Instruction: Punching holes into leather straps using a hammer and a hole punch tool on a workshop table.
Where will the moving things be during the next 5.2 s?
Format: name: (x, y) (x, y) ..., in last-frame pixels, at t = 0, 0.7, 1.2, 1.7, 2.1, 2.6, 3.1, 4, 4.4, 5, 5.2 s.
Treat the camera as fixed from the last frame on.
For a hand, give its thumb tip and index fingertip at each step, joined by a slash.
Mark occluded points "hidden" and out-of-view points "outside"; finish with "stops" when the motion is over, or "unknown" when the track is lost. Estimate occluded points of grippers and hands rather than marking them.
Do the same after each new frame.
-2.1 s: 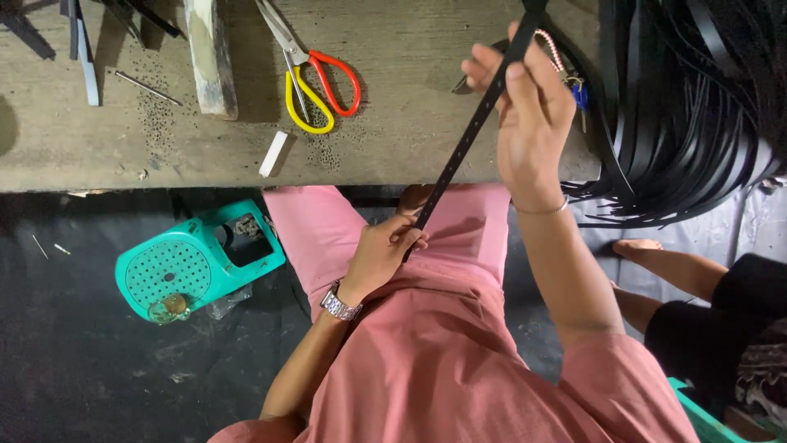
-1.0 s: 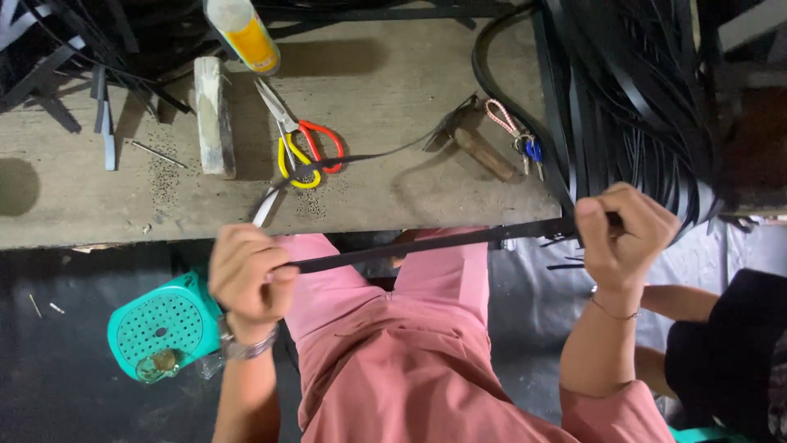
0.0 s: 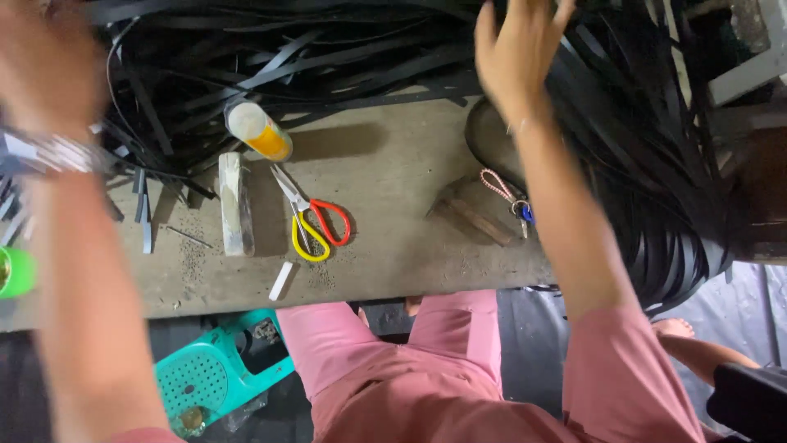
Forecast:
left hand: (114, 22)/outside (549, 389)/(554, 375) (554, 354)/(540, 332) (379, 161)/(377, 152) (382, 168)/(382, 157) (383, 172)/(385, 173) (381, 173)/(382, 169) (376, 173)/(379, 168) (376, 173)/(377, 178) (376, 172)/(374, 160) (376, 172)/(374, 160)
right hand: (488, 23)/(499, 8) (409, 230)/(415, 218) (413, 231)/(418, 221) (365, 332)/(366, 318) (358, 309)/(372, 274) (369, 294)/(374, 286) (366, 303)/(381, 302) (366, 310)/(378, 274) (366, 312)/(378, 279) (370, 315)/(376, 299) (366, 313)/(378, 274)

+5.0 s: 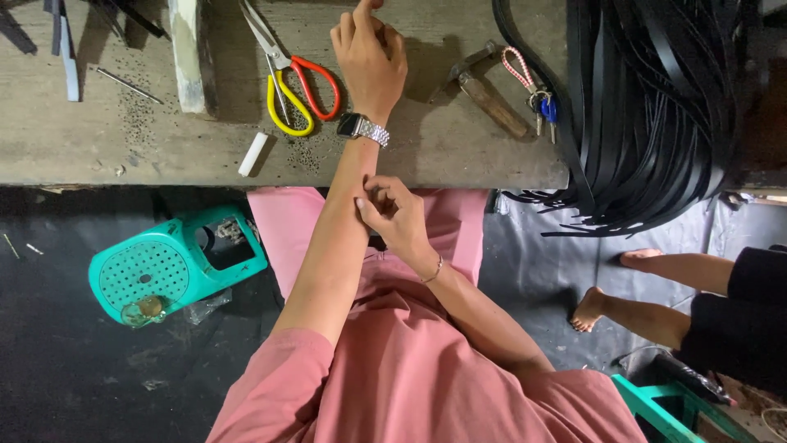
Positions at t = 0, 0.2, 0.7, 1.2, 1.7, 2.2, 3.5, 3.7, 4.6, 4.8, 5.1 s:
black leather strap: hidden hidden hidden hidden hidden hidden (342, 47) (370, 34) (359, 30) (356, 34) (362, 40)
left hand: (382, 26)/(382, 5) (382, 26)/(383, 6) (387, 28)/(389, 3) (391, 32)/(395, 6) (439, 74)/(447, 70) (450, 128)/(457, 130) (354, 197)/(371, 214) (367, 190)/(382, 210) (277, 173)/(281, 173) (247, 153)/(245, 151) (276, 86)/(263, 90)
right hand: (361, 201)/(369, 184) (358, 198)/(374, 157) (355, 200)/(362, 173) (402, 203)/(395, 208) (585, 164)/(589, 169) (585, 162)/(589, 168) (342, 79)/(327, 58) (372, 72)/(360, 47) (367, 159)/(366, 133) (364, 160)/(364, 131) (365, 161)/(366, 121)

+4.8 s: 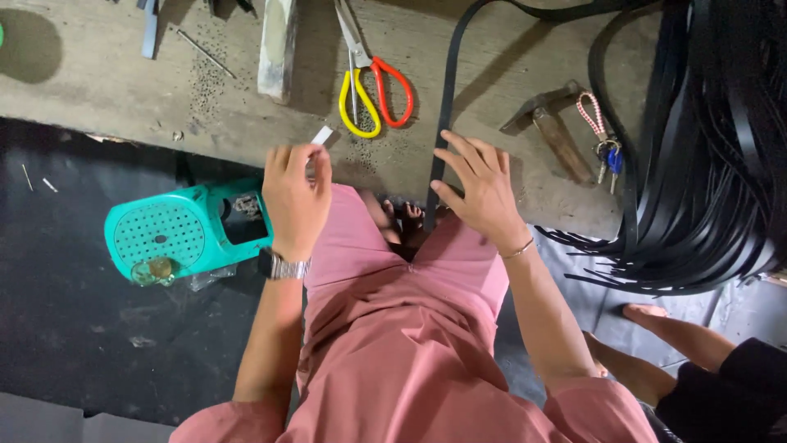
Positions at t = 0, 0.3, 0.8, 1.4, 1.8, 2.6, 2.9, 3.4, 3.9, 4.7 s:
black leather strap: (453, 55) (454, 61) (455, 70) (457, 75) (457, 80) (455, 87) stops
thin metal hole punch: (353, 91) (353, 91) (346, 86) (411, 119) (435, 132) (439, 137) (442, 138) (446, 145) (446, 144) (452, 147)
hammer with wooden handle: (553, 132) (553, 132) (553, 132) (553, 132) (553, 132) (553, 132) (553, 132) (553, 130) (516, 168) (565, 133)
left hand: (320, 151)/(320, 150) (359, 88)/(344, 89) (348, 68)/(334, 85) (414, 113)/(410, 105) (435, 128)/(432, 124) (441, 132)/(450, 131) (443, 140)/(449, 144) (440, 149)/(450, 152) (444, 148)/(447, 156) (443, 149)/(452, 159)
right hand: (431, 180)/(436, 151) (430, 180)/(439, 141) (429, 181)/(445, 134) (428, 192)/(448, 131) (429, 185)/(449, 127) (428, 182)/(450, 126) (428, 184)/(451, 128) (541, 136)/(572, 129) (505, 186)/(523, 192) (555, 146)/(579, 134)

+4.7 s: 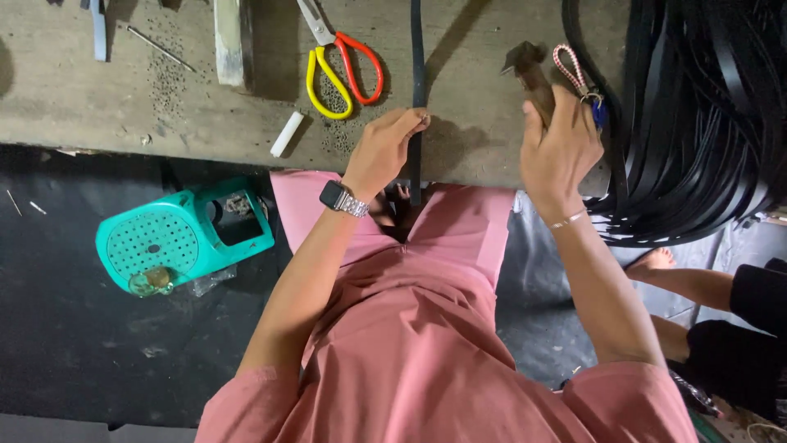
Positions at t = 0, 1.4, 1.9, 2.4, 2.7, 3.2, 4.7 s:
black leather strap: (418, 59) (412, 72) (412, 73) (411, 65) (411, 65) (411, 65) (412, 78)
thin metal hole punch: (423, 118) (399, 108) (406, 111) (412, 116) (416, 119) (416, 121) (392, 104)
hammer with wooden handle: (537, 89) (532, 95) (532, 95) (532, 95) (526, 89) (504, 143) (532, 95)
left hand: (413, 121)/(424, 130) (400, 107)/(409, 109) (404, 110)/(415, 114) (403, 125)/(416, 129) (403, 123)/(419, 127) (405, 122)/(419, 131) (393, 102)/(402, 108)
right hand: (528, 104)/(551, 88) (408, 160)/(418, 122) (411, 159)/(420, 121) (502, 108)/(527, 83) (520, 107)/(535, 102) (480, 160)/(492, 157) (408, 156)/(416, 116)

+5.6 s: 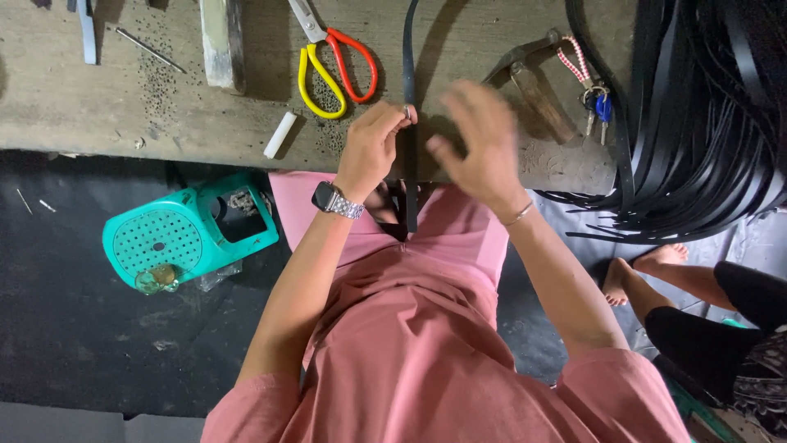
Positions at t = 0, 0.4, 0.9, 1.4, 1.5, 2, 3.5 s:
thin metal hole punch: (407, 114) (410, 118) (412, 119) (411, 117) (408, 114) (390, 103) (405, 118)
hammer with wooden handle: (534, 92) (521, 83) (495, 145) (528, 82) stops
left hand: (400, 118)/(414, 122) (398, 119)/(413, 125) (405, 121)/(413, 129) (405, 118)/(416, 129) (406, 117)/(417, 127) (392, 103)/(403, 112) (391, 117)/(411, 123)
right hand: (438, 130)/(450, 92) (518, 103)/(538, 103) (489, 165)/(503, 156) (525, 102)/(544, 85) (506, 103)/(518, 80) (402, 149)/(413, 110) (525, 99)/(545, 89)

